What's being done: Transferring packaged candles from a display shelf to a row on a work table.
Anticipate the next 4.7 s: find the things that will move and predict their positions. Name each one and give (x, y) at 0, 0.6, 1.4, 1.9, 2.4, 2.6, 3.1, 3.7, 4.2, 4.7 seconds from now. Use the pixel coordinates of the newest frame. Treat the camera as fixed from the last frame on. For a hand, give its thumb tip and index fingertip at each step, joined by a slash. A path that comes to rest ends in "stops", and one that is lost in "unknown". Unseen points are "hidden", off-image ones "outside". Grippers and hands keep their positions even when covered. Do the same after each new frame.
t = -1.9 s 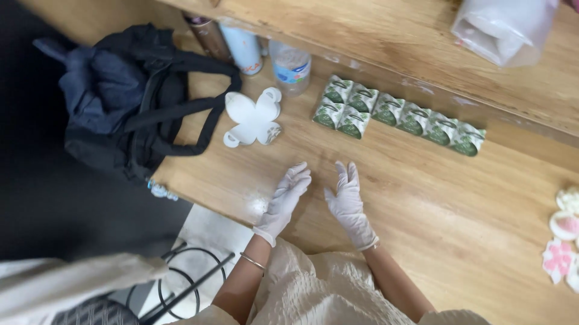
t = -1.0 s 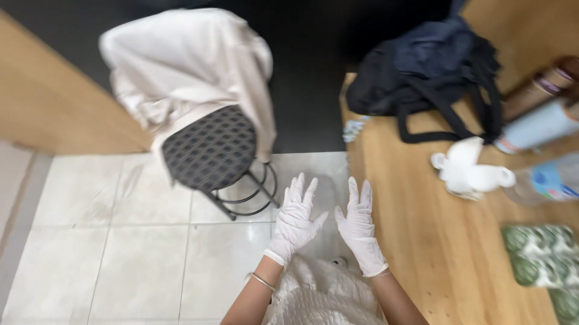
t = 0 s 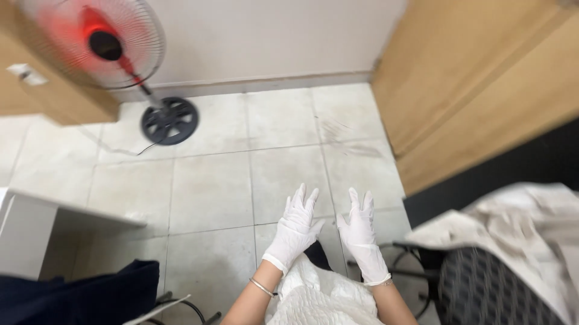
left hand: (323, 222)/(315, 188) (239, 174)/(211, 160) (64, 140)/(26, 140) outside outside outside outside outside outside outside
right hand: (338, 217)/(354, 189) (251, 152)/(240, 127) (92, 122)/(65, 99) outside outside outside outside outside outside outside

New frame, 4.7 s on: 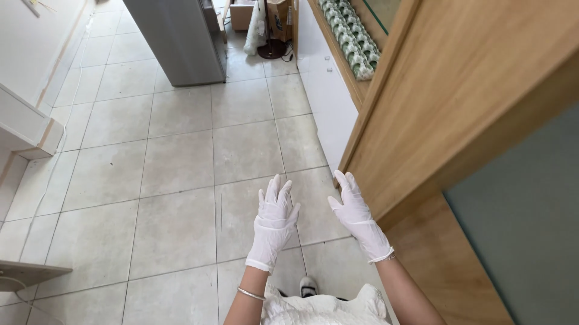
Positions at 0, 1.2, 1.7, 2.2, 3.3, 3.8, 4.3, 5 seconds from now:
left hand: (297, 206)/(288, 181) (321, 8)/outside outside outside outside outside outside outside
right hand: (330, 199)/(339, 172) (364, 3)/outside outside outside outside outside outside outside

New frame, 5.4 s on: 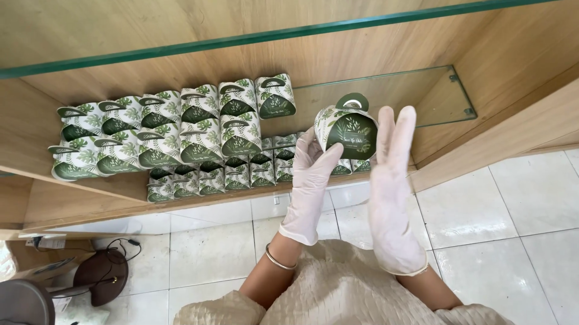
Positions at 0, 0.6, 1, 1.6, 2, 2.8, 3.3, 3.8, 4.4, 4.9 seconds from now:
green and white leaf-print candle box: (346, 132) (338, 128) (326, 132) (367, 159) (415, 173) outside outside outside outside outside
left hand: (338, 148)/(323, 124) (303, 135)/(336, 137) (300, 132)/(344, 132) (330, 143)/(365, 143) (388, 167)/(399, 143) outside outside outside outside outside
right hand: (378, 153)/(410, 110) (402, 142)/(385, 106) (401, 142)/(380, 111) (422, 153)/(394, 120) (488, 164)/(446, 137) outside outside outside outside outside

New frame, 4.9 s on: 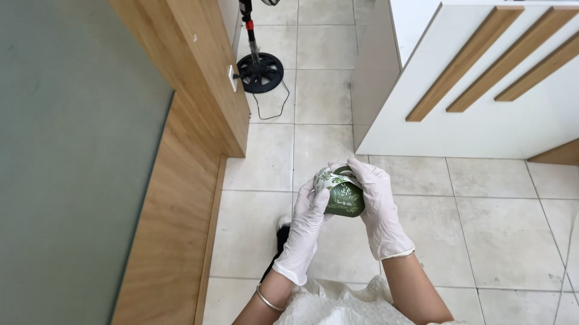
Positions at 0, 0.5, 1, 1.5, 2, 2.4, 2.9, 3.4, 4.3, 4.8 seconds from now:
green and white leaf-print candle box: (341, 191) (324, 43) outside outside outside outside outside outside outside outside
left hand: (324, 191)/(324, 176) (309, 31)/(313, 35) outside outside outside outside outside outside outside outside
right hand: (352, 160)/(337, 167) (334, 4)/(323, 10) outside outside outside outside outside outside outside outside

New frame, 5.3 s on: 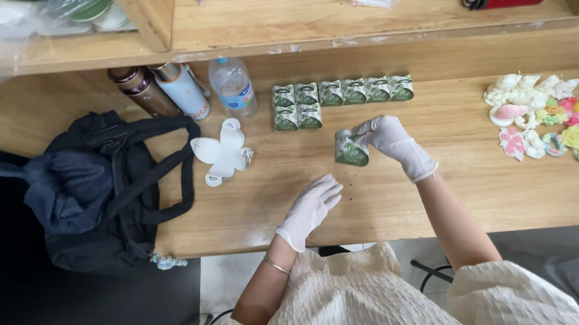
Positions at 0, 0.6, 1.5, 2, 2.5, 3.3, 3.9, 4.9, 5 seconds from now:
green and white leaf-print candle box: (352, 147) (337, 116) (331, 114) (334, 111) (333, 111) (333, 111) hidden hidden hidden
left hand: (325, 184)/(331, 177) (318, 180)/(328, 174) (312, 182)/(318, 176) (317, 182)/(322, 177) (330, 180)/(318, 168) (282, 265)/(253, 266) outside outside outside
right hand: (357, 144)/(354, 134) (338, 114)/(335, 108) (330, 110)/(332, 107) (335, 106)/(337, 96) (346, 170)/(345, 152) (291, 221)/(274, 206) outside outside outside

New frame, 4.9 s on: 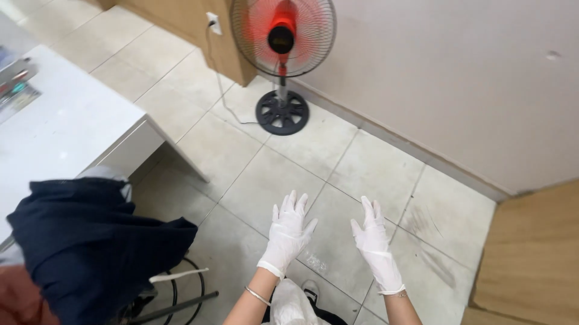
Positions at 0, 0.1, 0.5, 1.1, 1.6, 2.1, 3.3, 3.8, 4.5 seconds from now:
left hand: (315, 221)/(303, 193) (301, 210)/(286, 185) (234, 148)/(213, 133) (180, 66)/(160, 52) outside outside outside outside outside
right hand: (352, 223)/(365, 198) (339, 203)/(348, 178) (266, 135)/(267, 111) (188, 51)/(183, 32) outside outside outside outside outside

